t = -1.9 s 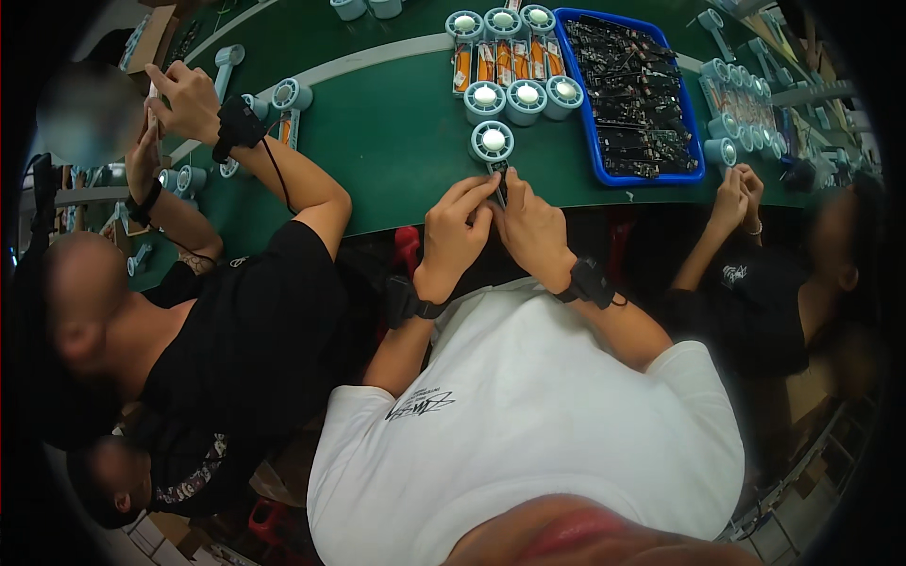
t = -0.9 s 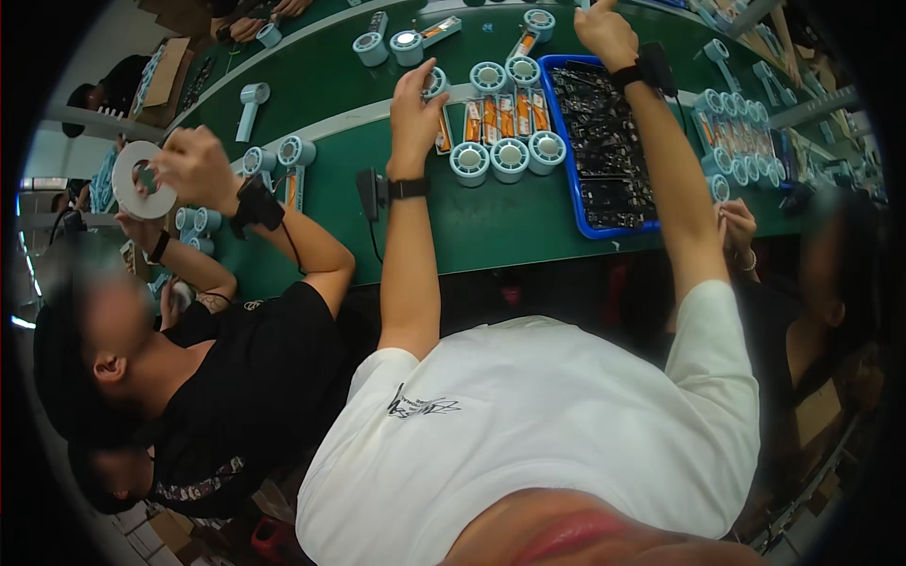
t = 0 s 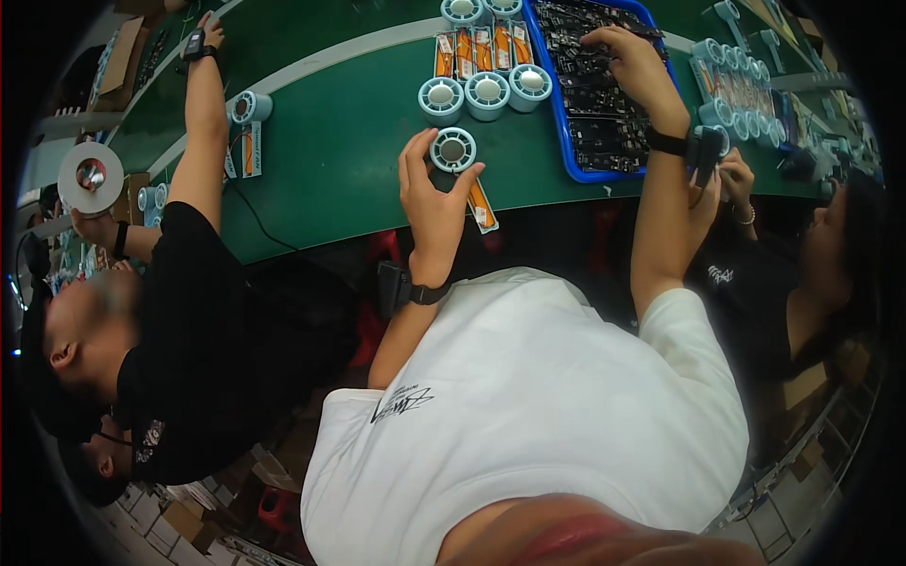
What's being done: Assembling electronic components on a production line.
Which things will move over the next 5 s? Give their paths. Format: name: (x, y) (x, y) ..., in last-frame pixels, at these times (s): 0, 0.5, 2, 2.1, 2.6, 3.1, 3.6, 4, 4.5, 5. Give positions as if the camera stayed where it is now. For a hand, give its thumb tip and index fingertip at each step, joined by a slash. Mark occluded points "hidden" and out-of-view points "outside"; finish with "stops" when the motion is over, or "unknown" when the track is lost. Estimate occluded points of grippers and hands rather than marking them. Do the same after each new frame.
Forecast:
black circuit board: hidden (597, 58) (517, 169) (519, 165) (520, 183) (496, 205) (505, 184) (495, 175) (499, 177) (503, 180)
left hand: (478, 168)/(436, 133) (452, 205)/(439, 179) (482, 186)/(483, 178) (482, 185)/(482, 177) (477, 177)/(474, 171) (473, 176)/(466, 172) (478, 179)/(471, 175) (479, 179)/(471, 173) (482, 182)/(478, 177) (487, 185)/(484, 178)
right hand: (600, 46)/(589, 30) (585, 72)/(588, 53) (493, 186)/(493, 180) (500, 180)/(496, 176) (520, 176)/(523, 167) (483, 215)/(482, 189) (487, 195)/(490, 160) (496, 185)/(487, 166) (503, 185)/(499, 178) (506, 187)/(503, 181)

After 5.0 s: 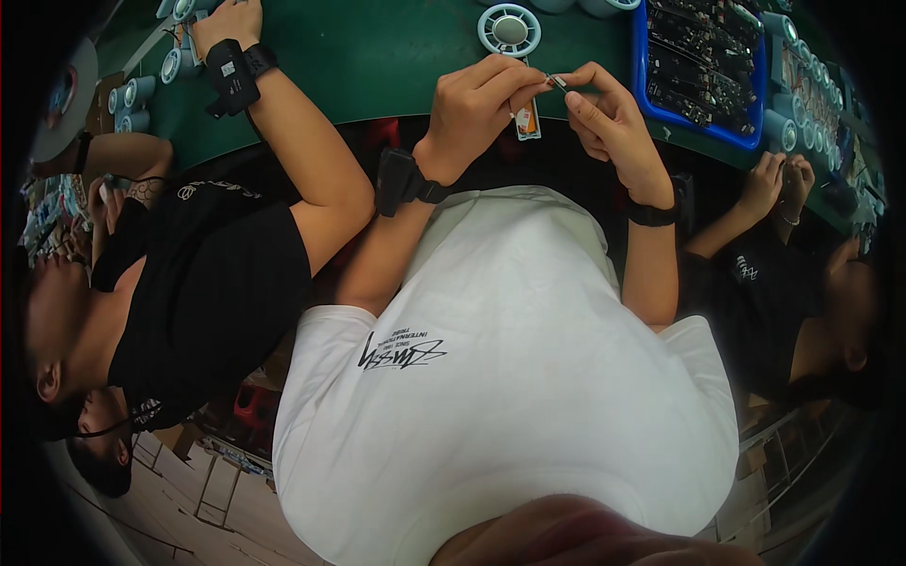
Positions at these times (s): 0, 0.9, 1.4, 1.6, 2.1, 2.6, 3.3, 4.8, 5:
black circuit board: (561, 83) (572, 66) (579, 61) (579, 61) (566, 72) (558, 83) (548, 100) (560, 81) (563, 86)
left hand: (539, 84)/(539, 75) (516, 90)/(528, 78) (526, 75)/(532, 59) (538, 77)/(542, 67) (542, 83)/(539, 71) (533, 83)/(527, 72) (529, 100)/(534, 89) (543, 84)/(538, 78) (545, 88)/(540, 81)
right hand: (565, 92)/(559, 85) (581, 73)/(561, 64) (584, 71)/(567, 54) (586, 72)/(567, 54) (570, 84)/(563, 56) (553, 92)/(549, 62) (552, 105)/(536, 91) (563, 91)/(559, 73) (566, 98)/(558, 86)

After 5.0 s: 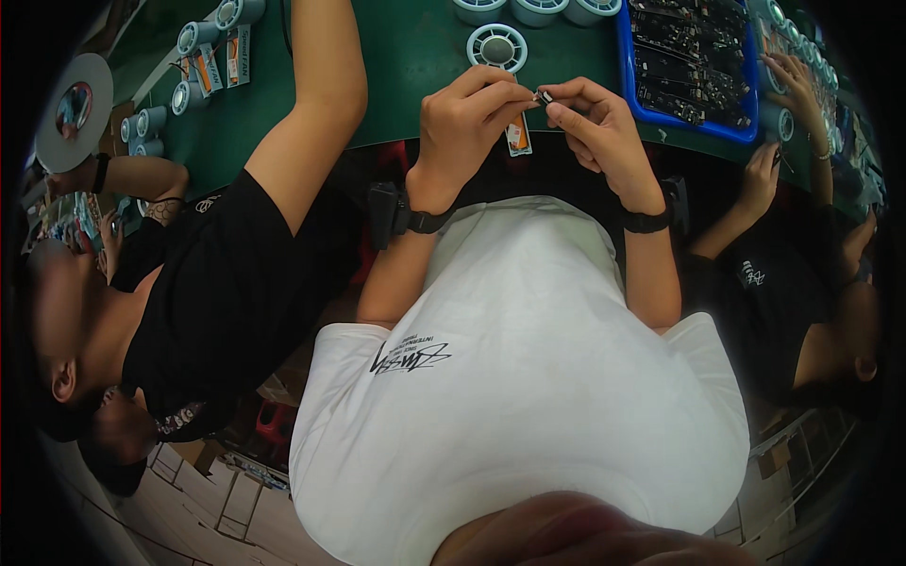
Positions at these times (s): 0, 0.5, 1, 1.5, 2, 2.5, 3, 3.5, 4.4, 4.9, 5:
black circuit board: (545, 98) (541, 89) (547, 108) (540, 81) (530, 89) (534, 96) (530, 90) (543, 94) (507, 99) (495, 93) (503, 92)
left hand: (527, 101)/(521, 95) (524, 97)/(525, 88) (535, 104)/(532, 92) (518, 88)/(515, 66) (497, 75)/(493, 69) (491, 92)/(491, 85) (494, 93)/(494, 79) (492, 99)/(497, 86) (491, 116)/(494, 83) (478, 114)/(495, 87) (472, 104)/(485, 75)
right hand: (548, 109)/(542, 98) (549, 103)/(543, 94) (558, 102)/(554, 97) (549, 71)/(546, 71) (538, 78)/(537, 72) (535, 81)/(535, 77) (531, 76)/(538, 74) (534, 84)/(545, 73) (510, 95)/(531, 89) (500, 117)/(525, 82) (512, 120)/(538, 83)

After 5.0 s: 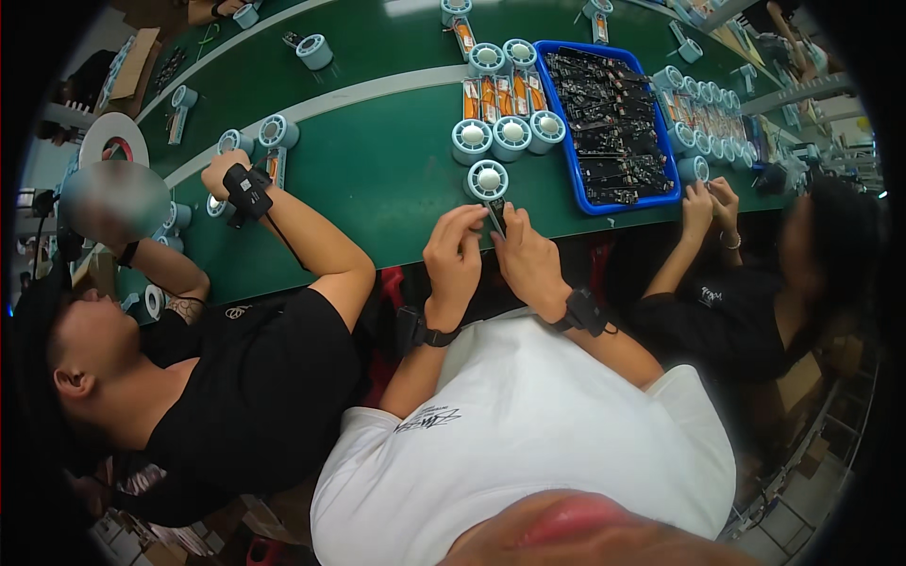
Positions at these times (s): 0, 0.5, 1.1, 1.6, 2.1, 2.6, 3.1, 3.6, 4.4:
light blue handheld fan: (490, 194) outside (674, 19) stops
black circuit board: (497, 216) (535, 114) outside stops
light blue handheld fan: (599, 18) (599, 18) (620, 25) outside (536, 0) (553, 6) outside (452, 120) (507, 210)
light blue handheld fan: (460, 24) (460, 24) (460, 24) (460, 24) (513, 12) (528, 13) outside (411, 155) (439, 89)
left hand: (469, 231)/(478, 207) (474, 168)/(445, 124) (463, 180)/(457, 130) (472, 178)/(451, 129) (483, 171)/(450, 126) (487, 170)/(457, 128) (438, 153)/(394, 129) (398, 146)/(360, 131) (424, 88)/(410, 71)
right hand: (497, 241)/(513, 208) (528, 10)/outside (607, 22)/(626, 8) outside (496, 27)/(512, 18) (513, 21)/(533, 28) (462, 28)/(473, 16) (446, 186)/(441, 162) (520, 240)/(507, 232)

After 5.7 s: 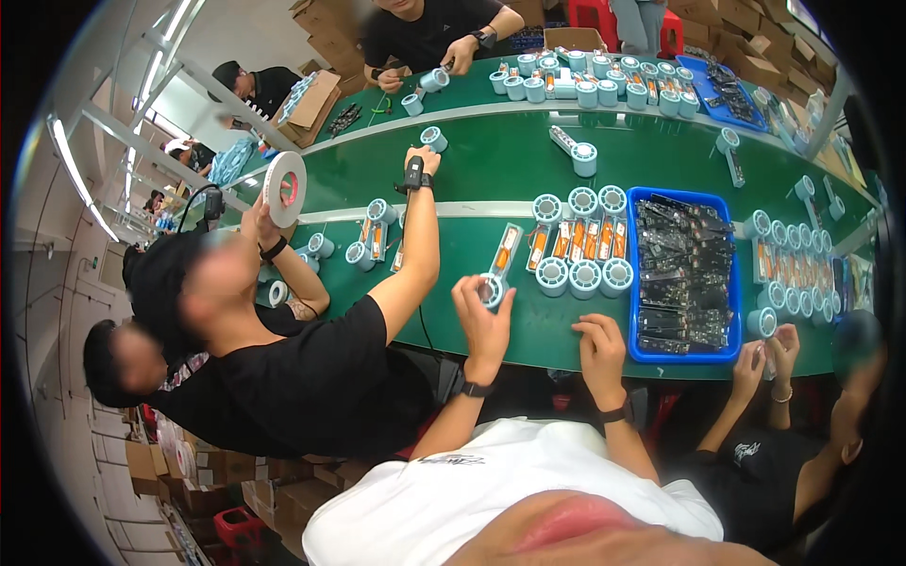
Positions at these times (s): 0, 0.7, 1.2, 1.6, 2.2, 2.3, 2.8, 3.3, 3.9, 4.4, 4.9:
light blue handheld fan: (497, 275) (518, 262) stops
light blue handheld fan: (437, 78) (437, 78) (487, 223) (500, 127) (545, 333) (549, 337) (548, 317) stops
left hand: (512, 294)/(483, 277) (525, 319)/(509, 283) (518, 324)/(518, 303) (465, 184)/(419, 171) (410, 122)/(385, 119) (412, 125)/(389, 120) (404, 124)/(409, 124) (413, 112)/(418, 115) (556, 345)/(549, 332) (567, 347)/(568, 339) (574, 353)/(576, 350)
right hand: (586, 334)/(578, 327) (536, 276)/(517, 250) (477, 231)/(461, 216) (481, 152)/(488, 117) (538, 330)/(555, 303) (541, 333)/(558, 310) (534, 323)/(555, 295) (559, 340)/(567, 303) (567, 344)/(579, 324) (561, 330)/(570, 329) (457, 132)/(471, 113)

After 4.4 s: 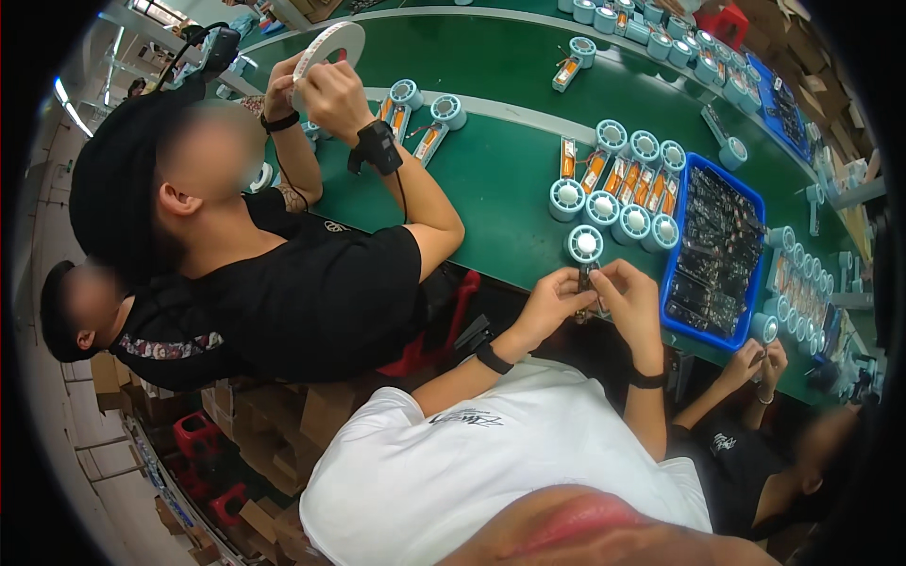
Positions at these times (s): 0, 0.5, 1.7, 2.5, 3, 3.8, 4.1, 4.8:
light blue handheld fan: (586, 258) (593, 265) (587, 259) (576, 258) (573, 260) (569, 259) stops
green-handled cutting pliers: outside outside hidden (629, 311) (617, 300) (595, 293) (602, 289) (613, 291)
left hand: (593, 290)/(593, 281) (596, 298)/(597, 295) (598, 296)/(589, 283) (571, 274)/(562, 264) (570, 276)/(555, 264) (567, 287)/(563, 287) (572, 281)/(566, 281) (559, 275)/(556, 267)
right hand: (595, 272)/(602, 273) (525, 31)/(541, 18) (594, 29)/(611, 2) (613, 311)/(621, 276) (601, 313)/(625, 265) (582, 284)/(588, 266) (595, 283)/(585, 271) (610, 280)/(594, 275)

